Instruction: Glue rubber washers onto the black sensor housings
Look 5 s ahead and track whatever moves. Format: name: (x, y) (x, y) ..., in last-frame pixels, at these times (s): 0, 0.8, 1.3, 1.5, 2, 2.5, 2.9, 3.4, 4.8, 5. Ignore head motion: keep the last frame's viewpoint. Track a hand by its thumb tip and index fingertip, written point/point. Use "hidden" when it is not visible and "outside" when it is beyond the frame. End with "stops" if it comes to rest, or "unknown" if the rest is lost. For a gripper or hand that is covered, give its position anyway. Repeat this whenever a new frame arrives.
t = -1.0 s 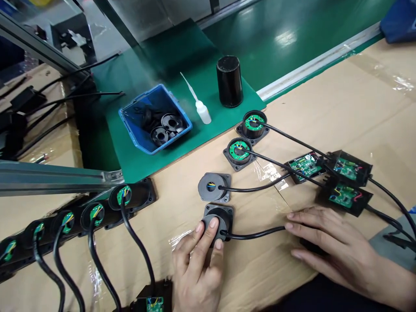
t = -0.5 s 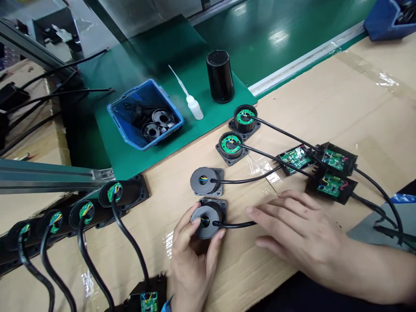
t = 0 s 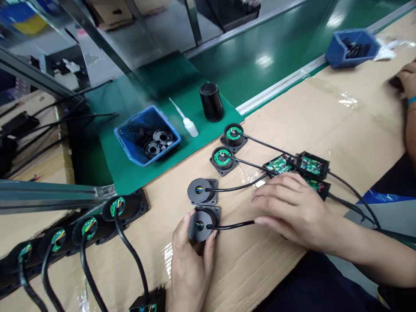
black sensor housing with washer, cable and circuit box: (240, 225) (297, 227) stops
black sensor housing with washer, cable and circuit box: (279, 166) (279, 166) (279, 166) (279, 166) (282, 163) (273, 181) (271, 182) (269, 182) stops
open black sensor housing with cable and circuit box: (315, 187) (311, 187) (309, 180) (318, 165) (305, 152) stops
open black sensor housing with cable and circuit box: (313, 165) (312, 164) (307, 162) (314, 147) (311, 135) stops
left hand: (211, 231)/(189, 214) (219, 201)/(199, 191) (218, 199)/(199, 192) (227, 211)/(200, 190) (282, 175)/(284, 165) (269, 191)/(273, 186) (266, 193)/(273, 190) (264, 194)/(273, 190) (259, 198)/(270, 182) (256, 200)/(270, 184)
right hand: (259, 217)/(252, 206) (313, 209)/(317, 170) (318, 196)/(322, 173) (327, 180)/(331, 156) (304, 173)/(296, 164) (291, 175)/(281, 174) (288, 174)/(278, 175) (288, 175)/(275, 176) (284, 177)/(280, 175) (287, 176)/(280, 178)

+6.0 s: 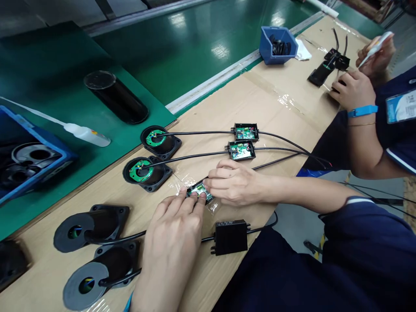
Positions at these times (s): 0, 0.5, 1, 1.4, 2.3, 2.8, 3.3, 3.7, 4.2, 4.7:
black sensor housing with washer, cable and circuit box: (231, 237) (234, 239) (224, 229) (221, 222) (223, 220) (222, 218) (223, 219) (220, 222) (219, 223) (216, 219)
left hand: (195, 210)/(203, 195) (232, 257)/(227, 223) (223, 239)/(210, 216) (213, 246)/(209, 236) (210, 248)/(225, 227) (213, 238)/(223, 222) (215, 236)/(224, 222) (216, 244)/(220, 234) (209, 249)/(206, 247) (209, 260)/(220, 235)
right hand: (213, 191)/(212, 191) (256, 244)/(248, 220) (253, 218)/(247, 216) (246, 207)/(245, 209) (237, 236)/(233, 217) (235, 226)/(236, 222) (240, 238)/(239, 217) (241, 228)/(232, 224) (228, 229)/(215, 224) (221, 235)/(213, 219)

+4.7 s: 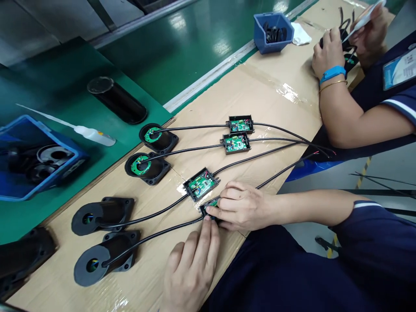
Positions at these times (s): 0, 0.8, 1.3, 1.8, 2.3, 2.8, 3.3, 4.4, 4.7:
black sensor housing with washer, cable and circuit box: (212, 209) (210, 207) (208, 207) (209, 208) (214, 207) (212, 205) (213, 204) (216, 210) (213, 218)
left hand: (204, 245)/(215, 223) (212, 243)/(222, 221) unknown
right hand: (215, 223)/(208, 208) (214, 215)/(216, 214) (214, 218)/(210, 206) (216, 217)/(214, 213) (222, 217)/(217, 209) (225, 217)/(215, 208) (227, 217)/(215, 211) (223, 221)/(223, 209) (215, 231)/(215, 211)

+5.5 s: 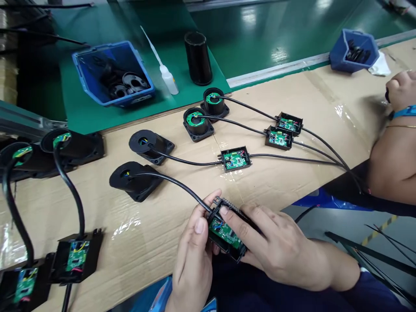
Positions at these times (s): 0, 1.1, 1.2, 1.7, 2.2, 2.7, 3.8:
black sensor housing with washer, cable and circuit box: (228, 230) (226, 234) (223, 231) (221, 223) (217, 214) (214, 215) (214, 214)
left hand: (200, 218)/(210, 196) (214, 218)/(214, 200) (214, 215)/(212, 198) (213, 210)/(208, 192) (221, 216)/(210, 190) (214, 216)/(212, 200) (218, 209)/(216, 200)
right hand: (237, 243)/(225, 211) (232, 229)/(227, 227) (236, 227)/(224, 222) (238, 253)/(224, 199) (229, 224)/(219, 189) (222, 232)/(212, 196) (224, 223)/(208, 202)

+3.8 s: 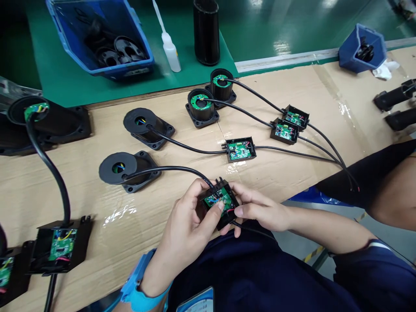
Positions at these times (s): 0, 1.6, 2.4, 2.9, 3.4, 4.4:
black sensor housing with washer, cable and circuit box: (218, 204) (231, 171) (224, 174) (287, 241) outside outside
black sensor housing with washer, cable and circuit box: (240, 150) (234, 149) (233, 146) (290, 222) outside outside
left hand: (223, 199)/(221, 190) (152, 153)/(138, 121) unknown
right hand: (230, 213)/(212, 192) (241, 169)/(241, 153) (235, 167)/(236, 153) unknown

